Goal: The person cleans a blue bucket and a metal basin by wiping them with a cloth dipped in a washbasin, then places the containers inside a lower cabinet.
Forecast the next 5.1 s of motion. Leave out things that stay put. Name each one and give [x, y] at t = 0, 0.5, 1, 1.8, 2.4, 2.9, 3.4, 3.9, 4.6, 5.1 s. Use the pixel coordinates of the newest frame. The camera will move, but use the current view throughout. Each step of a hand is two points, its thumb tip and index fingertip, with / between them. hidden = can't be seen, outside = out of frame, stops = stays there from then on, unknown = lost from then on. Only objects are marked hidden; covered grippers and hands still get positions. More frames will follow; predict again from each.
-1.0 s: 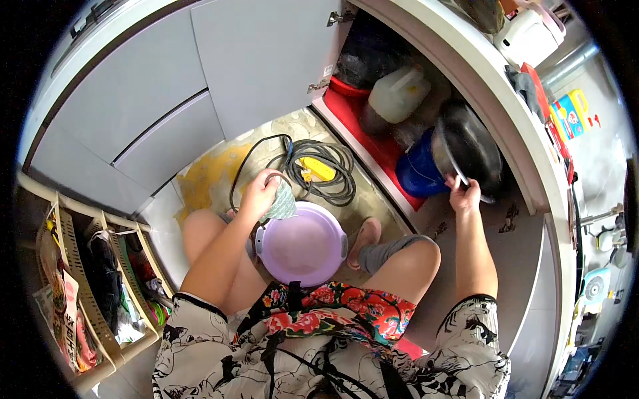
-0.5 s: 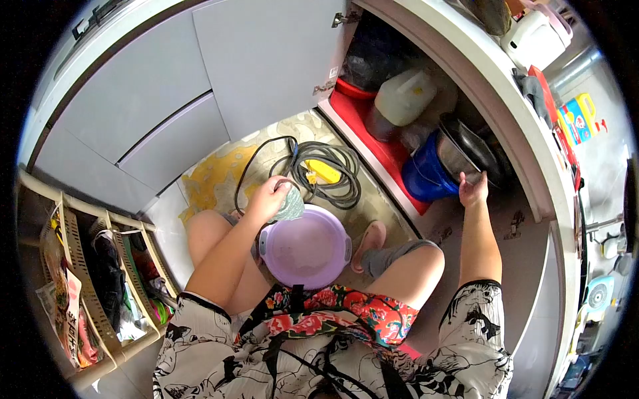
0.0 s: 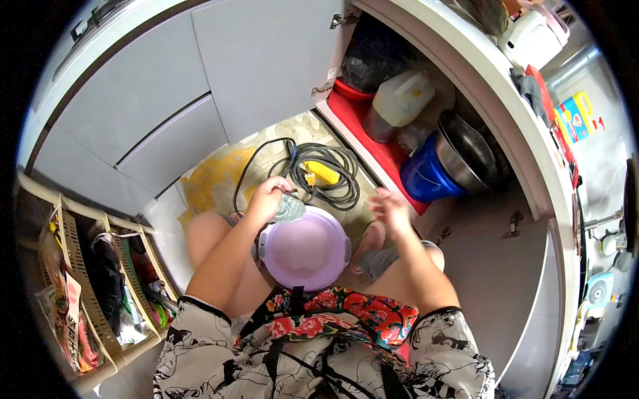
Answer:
grey-green cloth: [290, 207] [262, 211] [238, 189] [270, 176] hidden hidden hidden [269, 176] hidden hidden
coiled black extension cord with yellow socket: [316, 173] [316, 173] [316, 173] [316, 173] [316, 173] [310, 173] [306, 169] [311, 170] [306, 155] [357, 66]
left hand: [280, 190]/[289, 187] [248, 177]/[254, 185] [229, 164]/[237, 163] [257, 160]/[264, 153] [279, 182]/[280, 177] [280, 184]/[282, 179] [279, 191]/[283, 184] [275, 189]/[280, 182] [285, 182]/[288, 179] [306, 182]/[308, 180]
right hand: [382, 194]/[378, 190] [361, 217]/[356, 207] [357, 219]/[353, 210] [330, 203]/[329, 200] [309, 187]/[317, 188] [323, 169]/[331, 168] [281, 158]/[299, 165] [285, 162]/[296, 167] [318, 146]/[315, 149] [387, 42]/[384, 41]

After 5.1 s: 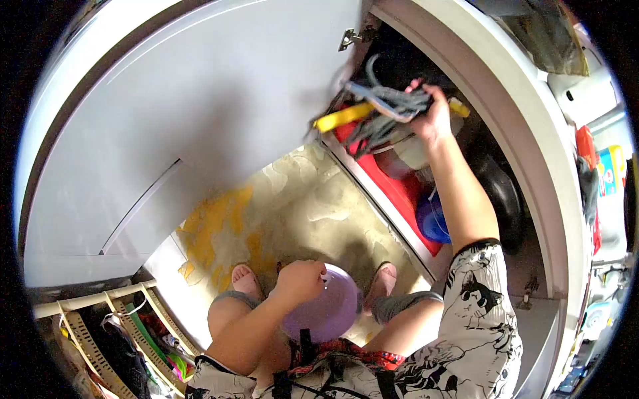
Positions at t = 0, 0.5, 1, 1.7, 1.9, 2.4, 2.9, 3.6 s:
grey-green cloth: hidden [293, 252] [299, 243] [297, 271] [297, 279] [296, 297] [277, 294] [277, 298]
coiled black extension cord with yellow socket: [379, 112] [393, 67] [386, 68] [386, 68] [386, 68] hidden hidden hidden
left hand: [319, 278]/[320, 271] [315, 269]/[314, 265] [317, 264]/[319, 258] [302, 270]/[305, 264] [302, 277]/[304, 271] [303, 282]/[306, 276] [283, 275]/[286, 273] [283, 280]/[288, 276]
right hand: [425, 82]/[420, 79] [411, 14]/[419, 15] [383, 73]/[394, 50] [348, 302]/[353, 305] [360, 327]/[361, 318] [370, 372]/[371, 367] outside [423, 398]/[443, 393]

